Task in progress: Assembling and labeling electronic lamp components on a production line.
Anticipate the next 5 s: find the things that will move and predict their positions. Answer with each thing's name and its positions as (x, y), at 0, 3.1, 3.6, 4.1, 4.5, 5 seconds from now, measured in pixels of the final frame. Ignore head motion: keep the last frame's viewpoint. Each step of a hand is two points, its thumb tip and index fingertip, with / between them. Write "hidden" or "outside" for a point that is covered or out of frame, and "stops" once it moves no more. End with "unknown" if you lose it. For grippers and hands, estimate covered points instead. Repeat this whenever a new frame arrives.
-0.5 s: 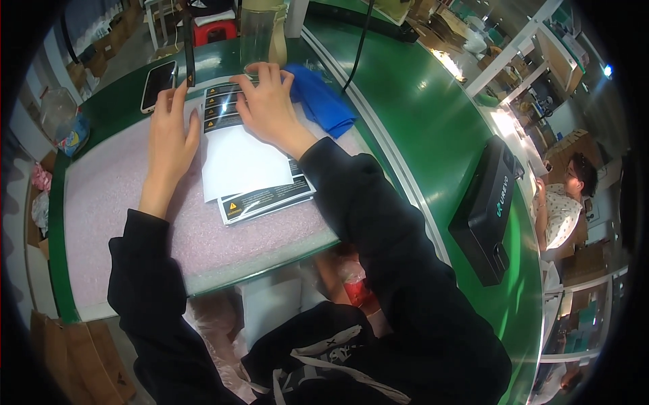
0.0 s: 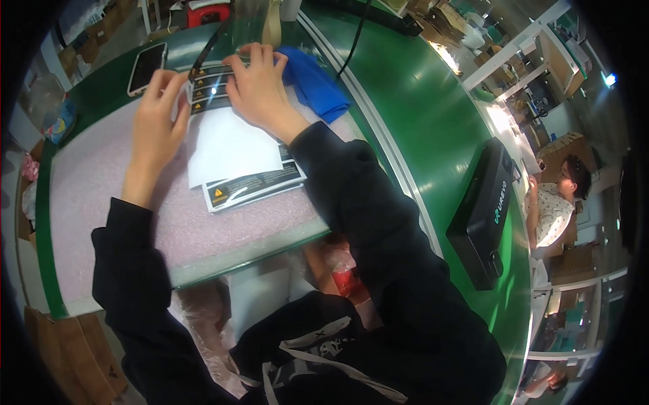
black warning label: (206, 51) hidden hidden hidden (157, 39) (143, 31)
black warning label: (213, 69) hidden hidden hidden (199, 76) (214, 77)
right hand: (229, 81)/(225, 65) (223, 80)/(217, 73) (223, 76)/(218, 68) (223, 78)/(217, 68) (221, 88)/(216, 72) (219, 90)/(214, 73)

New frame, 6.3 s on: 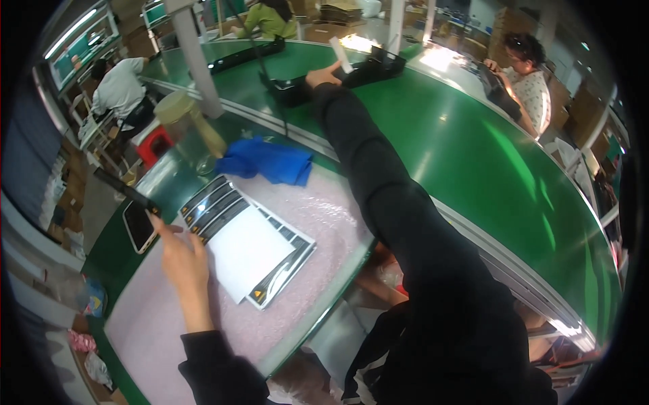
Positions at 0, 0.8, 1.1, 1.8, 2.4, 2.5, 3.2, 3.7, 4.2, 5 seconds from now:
black curved plastic housing: (340, 79) (382, 17) (223, 29) (289, 256) (290, 300) (290, 303) (285, 311) (311, 324) (309, 317) (313, 313)
black warning label: (127, 190) (99, 205) hidden (141, 395) (184, 392) (180, 394) (185, 385) (207, 399) (205, 394) (210, 396)
black warning label: (341, 55) (452, 5) (458, 21) outside (422, 125) (437, 143) (353, 291) (356, 286) stops
left hand: (179, 247)/(145, 227) (159, 246)/(134, 230) (254, 362)/(219, 362) (259, 327)/(202, 337) (272, 336)/(185, 360) (280, 342)/(186, 364) (315, 352)/(203, 343) (318, 357)/(201, 370) (306, 341)/(203, 363) (297, 347)/(200, 366)
right hand: (293, 79)/(326, 71) (416, 28)/(447, 6) (412, 59)/(444, 1) (283, 349)/(245, 381) (466, 158)/(467, 116) (473, 183)/(461, 155) (362, 275)/(373, 239) (360, 272)/(370, 244) (379, 271)/(380, 245) (391, 266)/(372, 192)

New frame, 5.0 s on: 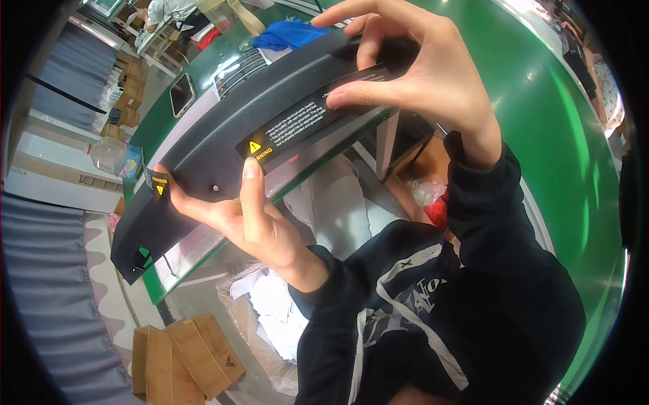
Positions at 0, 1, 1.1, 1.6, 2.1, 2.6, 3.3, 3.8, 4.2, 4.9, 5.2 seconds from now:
black curved plastic housing: (253, 124) (262, 111) (272, 105) (272, 105) (315, 87) (486, 33) (490, 39) (481, 43) stops
sheet of warning labels: (240, 71) (240, 71) (240, 71) (240, 71) (240, 71) (240, 71) (240, 71) (240, 71) (240, 71) (254, 88) (233, 71)
black warning label: (155, 182) (141, 203) (134, 205) (142, 219) (59, 167) (213, 13) (253, 65) (223, 51) (219, 46) (212, 36) (203, 32)
black warning label: (309, 113) (312, 115) (323, 104) (321, 102) (463, 202) hidden hidden hidden hidden hidden hidden
left hand: (242, 163)/(166, 162) (237, 164)/(154, 176) (242, 166)/(157, 174) (243, 141)/(156, 180) (372, 168)/(94, 117) (301, 57)/(263, 32) (231, 88)/(249, 80) (236, 90)/(236, 72) (226, 90)/(226, 68) (223, 87)/(213, 87) (209, 80)/(210, 80)
right hand: (337, 93)/(326, 18) (362, 106)/(356, 48) (300, 191)/(271, 142) (461, 49)/(431, 24) (507, 132)/(498, 113) (535, 76)/(532, 93) (439, 2)/(446, 2) (250, 52)/(236, 43) (249, 55)/(246, 51) (240, 55)/(220, 37) (233, 69)/(214, 35)

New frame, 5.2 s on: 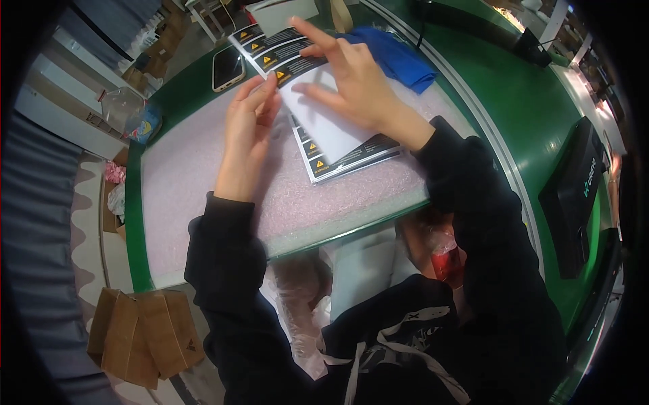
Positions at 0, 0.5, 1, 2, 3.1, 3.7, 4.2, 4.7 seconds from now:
sheet of warning labels: (309, 91) (304, 81) (299, 82) (321, 129) stops
black warning label: hidden hidden hidden (371, 19) (316, 15) (346, 24) (299, 28) (323, 31)
black warning label: hidden hidden hidden hidden (236, 61) (244, 54) (235, 11) (246, 18)
left hand: (264, 79)/(263, 77) (282, 83)/(289, 80) (293, 91)/(296, 84) (267, 88)/(258, 83) (208, 77)/(230, 72) (190, 80)/(201, 83) (219, 73)/(249, 38) (262, 80)/(261, 48)
right hand: (304, 83)/(298, 27) (295, 95)/(301, 20) (306, 86)/(316, 10) outside (326, 55)/(336, 18) (421, 1)/outside (317, 57)/(319, 26) (324, 62)/(316, 39)

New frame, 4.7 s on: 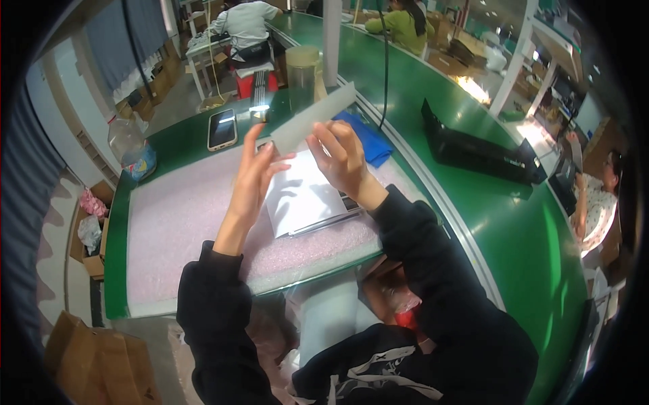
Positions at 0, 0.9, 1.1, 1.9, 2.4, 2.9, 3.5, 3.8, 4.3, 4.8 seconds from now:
black curved plastic housing: (482, 154) (499, 161) (485, 158) (410, 23) (293, 211) stops
black warning label: hidden (542, 177) (536, 170) (468, 173) (183, 203) (400, 163) (455, 169) (510, 159) (372, 223) (359, 231)
black warning label: (312, 117) (312, 84) (287, 102) (115, 316) (88, 291) (97, 331) (127, 279) (152, 260) (165, 253) (178, 257)
black warning label: (260, 96) (268, 124) (263, 126) (104, 212) (102, 204) (122, 225) (157, 220) (205, 185) (218, 191) (238, 203)
left hand: (265, 148)/(265, 122) (290, 159)/(280, 122) (289, 163)/(280, 125) (244, 280)/(149, 280) (198, 274)/(127, 271) (246, 266)/(152, 295) (243, 248)/(162, 263) (308, 248)/(206, 245) (317, 269)/(208, 243) (317, 271)/(206, 252)
right hand: (310, 141)/(310, 126) (520, 136)/(536, 133) (516, 158)/(532, 157) (514, 68)/(498, 32) (263, 195)/(196, 213) (427, 207)/(422, 167) (456, 218)/(469, 182) (496, 201)/(504, 166) (384, 217)/(393, 198) (363, 228)/(376, 213)

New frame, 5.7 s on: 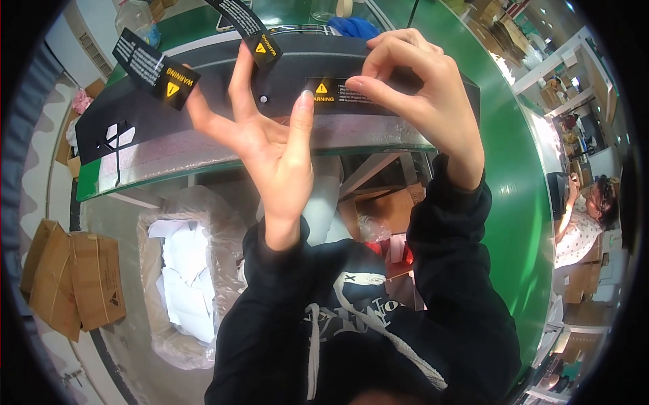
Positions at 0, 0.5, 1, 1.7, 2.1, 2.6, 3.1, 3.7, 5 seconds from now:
black curved plastic housing: (279, 81) (295, 77) (295, 72) (295, 77) (295, 78) (300, 76) (309, 79) (296, 77) (499, 171)
black warning label: (350, 93) (383, 98) (376, 92) (379, 95) (378, 95) (376, 93) (362, 100) (377, 99) hidden
black warning label: (154, 69) (124, 85) (124, 75) (129, 72) (130, 71) (135, 69) (126, 78) (95, 120) (265, 16)
black warning label: (245, 22) (239, 15) (239, 10) (241, 13) (243, 14) (241, 10) (237, 17) (179, 3) (328, 36)
left hand: (307, 96)/(189, 69) (309, 94)/(165, 80) (298, 94)/(165, 76) (301, 96)/(167, 79) (298, 97)/(166, 80) (298, 96)/(168, 73) (298, 99)/(167, 85) (306, 81)/(131, 102) (318, 73)/(285, 45)
right hand: (358, 87)/(374, 79) (407, 102)/(417, 55) (401, 93)/(420, 49) (403, 85)/(427, 39) (401, 86)/(426, 39) (436, 88)/(465, 67) (365, 134)/(351, 94) (492, 149)/(481, 114) (514, 175)/(503, 195)

